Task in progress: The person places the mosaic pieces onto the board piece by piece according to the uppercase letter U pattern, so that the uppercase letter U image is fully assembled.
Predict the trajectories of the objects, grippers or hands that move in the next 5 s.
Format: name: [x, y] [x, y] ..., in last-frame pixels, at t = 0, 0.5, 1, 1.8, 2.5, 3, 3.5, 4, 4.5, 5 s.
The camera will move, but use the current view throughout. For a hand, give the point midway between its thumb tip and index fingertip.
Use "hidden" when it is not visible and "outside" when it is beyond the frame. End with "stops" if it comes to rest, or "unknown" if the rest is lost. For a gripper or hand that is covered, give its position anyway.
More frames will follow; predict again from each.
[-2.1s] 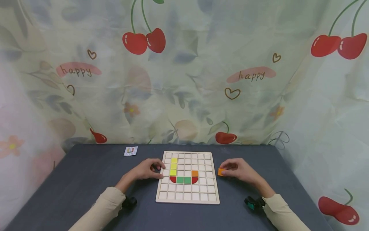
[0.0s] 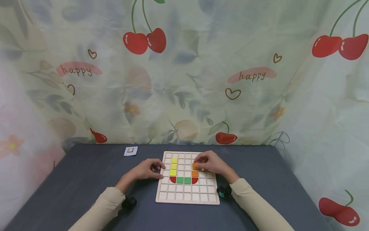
right hand: [194, 163] [193, 164] [193, 164] [200, 162] [213, 163] [222, 163] stops

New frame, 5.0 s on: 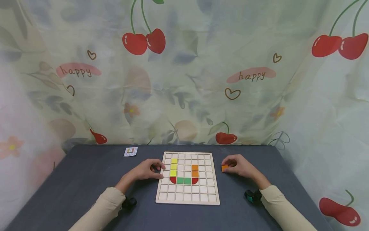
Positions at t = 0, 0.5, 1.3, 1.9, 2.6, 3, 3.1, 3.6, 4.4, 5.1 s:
orange square mosaic tile: [224, 168] [224, 165] [216, 162] [206, 160] [197, 159] [195, 159] [195, 159] [195, 159] [195, 160] hidden
right hand: [222, 166] [221, 163] [213, 159] [205, 157] [195, 156] stops

